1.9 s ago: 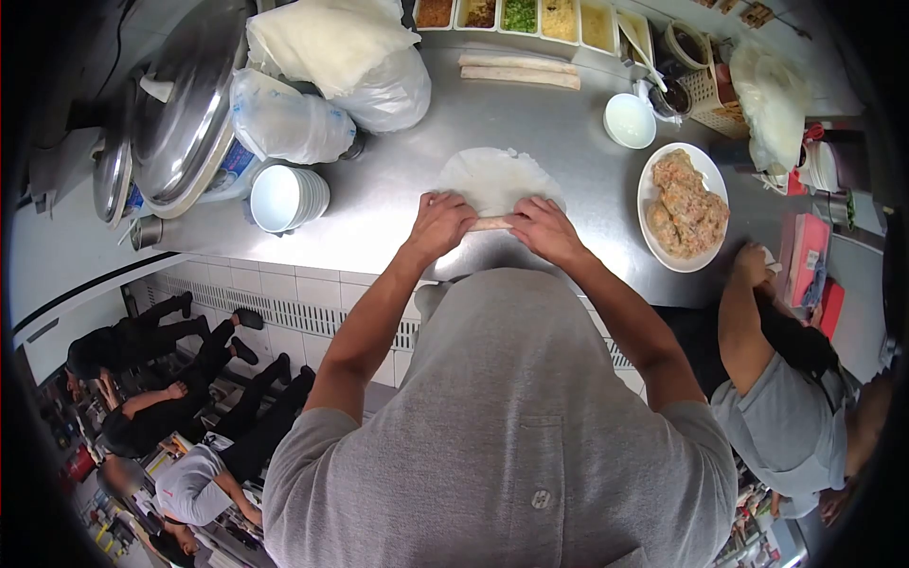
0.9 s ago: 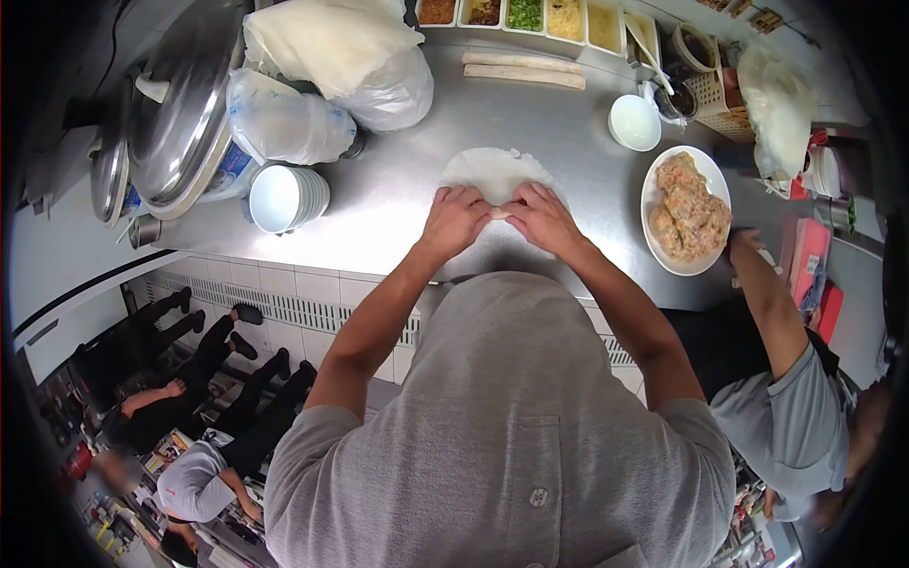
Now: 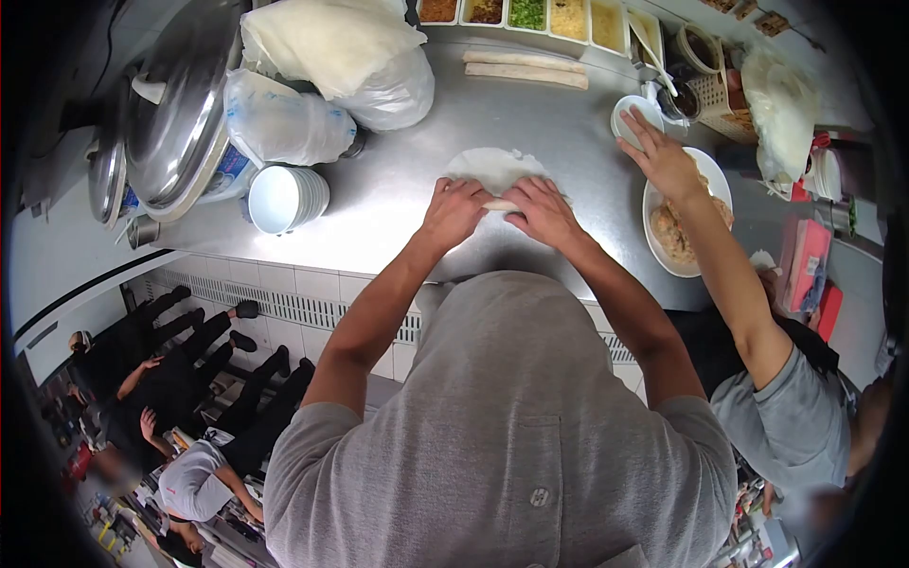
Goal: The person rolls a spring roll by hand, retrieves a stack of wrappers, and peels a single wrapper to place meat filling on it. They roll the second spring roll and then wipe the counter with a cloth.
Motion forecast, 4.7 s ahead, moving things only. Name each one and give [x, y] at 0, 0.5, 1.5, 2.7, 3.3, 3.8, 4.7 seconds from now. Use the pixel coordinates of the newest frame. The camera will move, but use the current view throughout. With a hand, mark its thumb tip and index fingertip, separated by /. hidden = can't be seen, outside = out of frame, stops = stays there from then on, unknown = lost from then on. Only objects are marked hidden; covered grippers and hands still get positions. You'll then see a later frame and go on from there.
left hand: [483, 213]/[490, 200] [491, 209]/[496, 197] [465, 212]/[469, 202] [457, 202]/[460, 195] [485, 199]/[490, 186] [479, 201]/[487, 186] [459, 206]/[460, 193]
right hand: [509, 213]/[508, 203] [512, 209]/[513, 198] [536, 207]/[535, 197] [520, 206]/[515, 192] [510, 202]/[507, 191] [518, 198]/[512, 187] [554, 183]/[550, 169]

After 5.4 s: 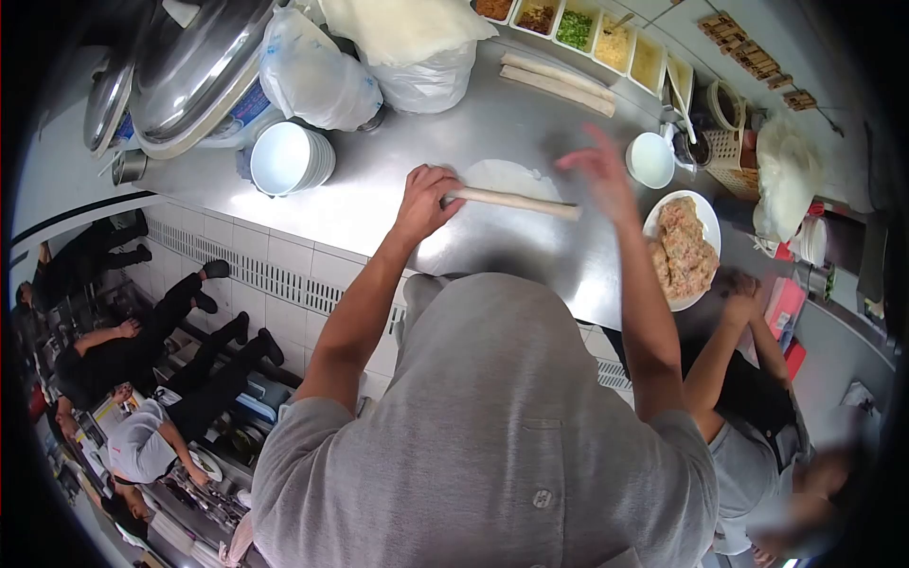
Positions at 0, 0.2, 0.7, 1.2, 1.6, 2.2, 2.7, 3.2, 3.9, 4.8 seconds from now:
spring roll in white wrapper: [511, 200] [489, 196] [496, 197] [500, 197] [503, 199] [498, 197] [500, 198] [515, 201] [505, 200] [504, 199]
right hand: [579, 159]/[580, 130] [496, 183]/[476, 149] [525, 195]/[481, 180] [538, 195]/[492, 183] [528, 184]/[490, 173] [500, 185]/[461, 177] [535, 198]/[494, 182] [642, 169]/[662, 147] [534, 200]/[527, 163] [531, 210]/[518, 172]

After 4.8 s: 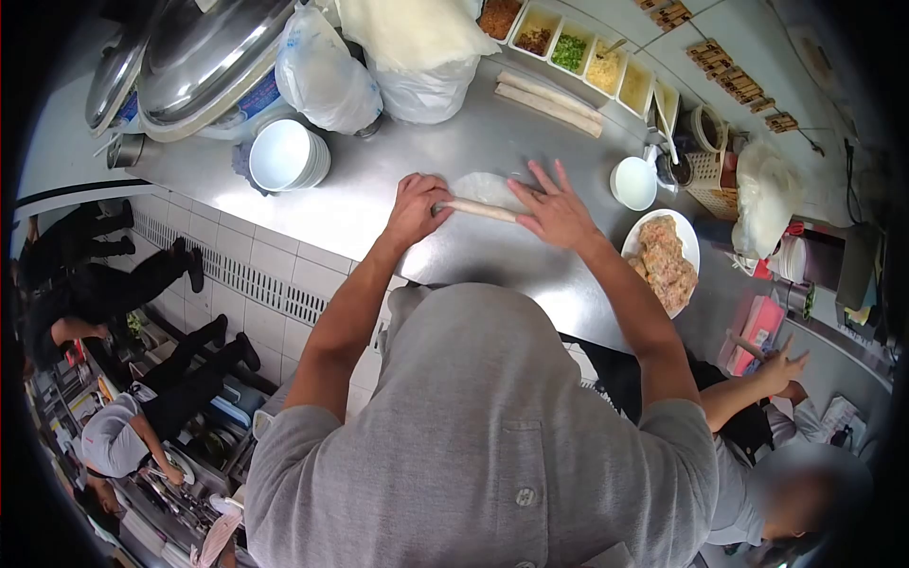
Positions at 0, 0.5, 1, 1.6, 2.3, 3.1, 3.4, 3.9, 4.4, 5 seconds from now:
blue-grey cloth: [241, 162] [241, 162] [241, 162] [241, 162] [241, 162] [241, 162] [241, 162] [260, 202] [281, 261] [293, 242]
left hand: [448, 213]/[449, 200] [450, 213]/[449, 200] [448, 213]/[448, 201] [449, 212]/[450, 202] [447, 215]/[448, 201] [323, 235]/[319, 223] [254, 195]/[237, 178] [279, 214]/[269, 204] [290, 265]/[270, 252] [303, 259]/[296, 250]
right hand: [517, 222]/[506, 185] [629, 168]/[647, 149] [660, 166]/[648, 157] [536, 232]/[526, 197] [533, 229]/[522, 192] [549, 216]/[540, 180] [556, 213]/[550, 178] [354, 257]/[347, 237] [266, 235]/[270, 225] [298, 245]/[287, 222]

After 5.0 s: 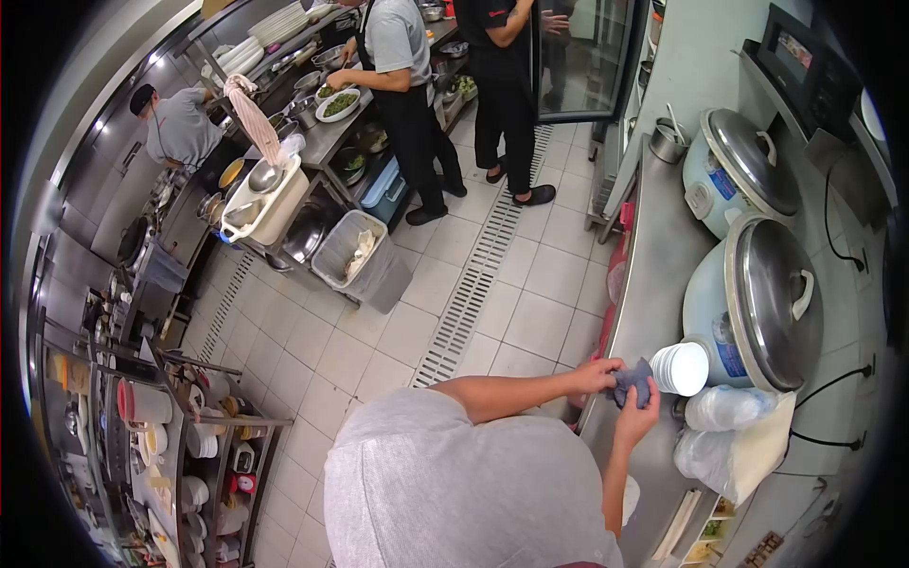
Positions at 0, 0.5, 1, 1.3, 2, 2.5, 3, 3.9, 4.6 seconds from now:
spring roll in white wrapper: [631, 497] [631, 497] [631, 497] [620, 517] [610, 511] [614, 507] [619, 505] [623, 509] [629, 509]
blue-grey cloth: [633, 383] [627, 400] [637, 396] [648, 406] stops
left hand: [616, 387]/[620, 378] [627, 402]/[631, 387] [633, 387]/[650, 378] [607, 500]/[619, 505] [607, 502]/[614, 507] [614, 491]/[622, 493] [623, 492]/[626, 491] [623, 502]/[628, 503] [631, 503]/[635, 505]
right hand: [632, 388]/[647, 378] [617, 419]/[635, 401] [587, 529]/[597, 519] [601, 535]/[609, 533] [601, 522]/[606, 523] [604, 526]/[608, 526] [608, 519]/[618, 514] [620, 519]/[622, 518] [626, 517]/[629, 515]

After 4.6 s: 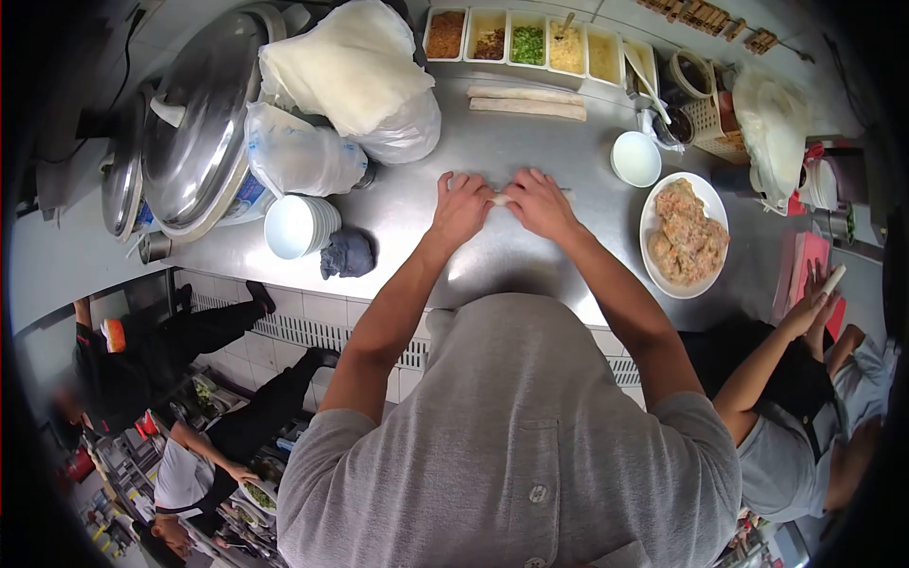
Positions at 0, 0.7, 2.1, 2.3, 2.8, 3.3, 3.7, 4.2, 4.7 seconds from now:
spring roll in white wrapper: [501, 199] [507, 181] [525, 207] [526, 201] [504, 200] [534, 219] [544, 210] [582, 218] [627, 259]
left hand: [489, 206]/[492, 198] [484, 202]/[492, 178] [524, 240]/[519, 198] [526, 225]/[519, 182] [517, 225]/[505, 209] [520, 189]/[528, 193] [552, 181]/[555, 172] [613, 231]/[593, 229] [636, 261]/[630, 252]
right hand: [511, 206]/[509, 200] [526, 191]/[520, 183] [544, 223]/[536, 203] [546, 213]/[537, 191] [533, 214]/[529, 200] [540, 235]/[536, 228] [545, 241]/[543, 229] [588, 237]/[586, 217] [657, 290]/[655, 271]

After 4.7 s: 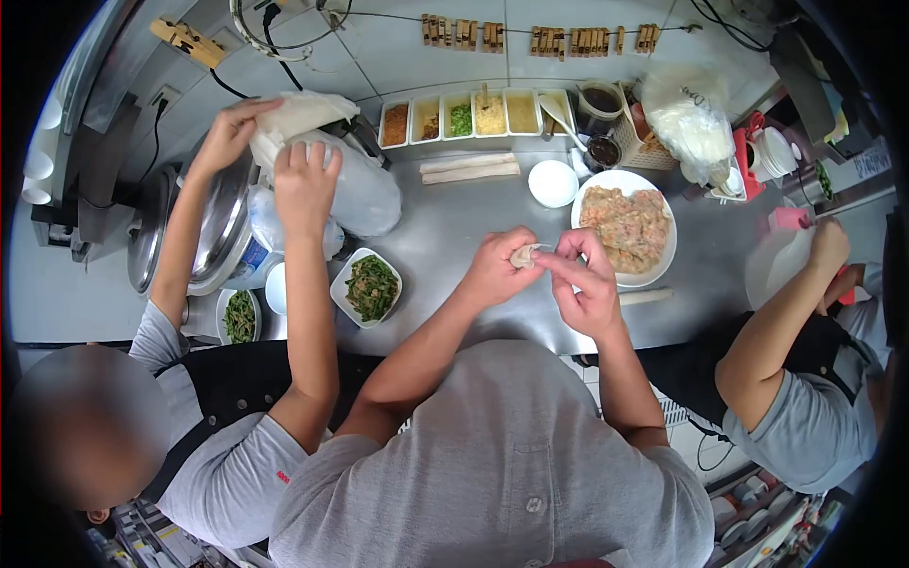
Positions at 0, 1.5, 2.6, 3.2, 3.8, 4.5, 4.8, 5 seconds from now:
spring roll in white wrapper: [523, 257] [512, 260] [501, 258] [496, 259] [491, 266] [484, 264] [484, 266] [482, 258]
left hand: [543, 262]/[532, 254] [530, 263]/[521, 258] [522, 258]/[508, 254] [519, 257]/[506, 258] [511, 262]/[495, 267] [507, 261]/[490, 266] stops
right hand: [560, 278]/[537, 255] [536, 271]/[533, 252] [534, 275]/[519, 259] [536, 279]/[506, 260] [556, 254]/[548, 240] [525, 202]/[542, 184] [538, 224]/[546, 205] [518, 243]/[517, 207]

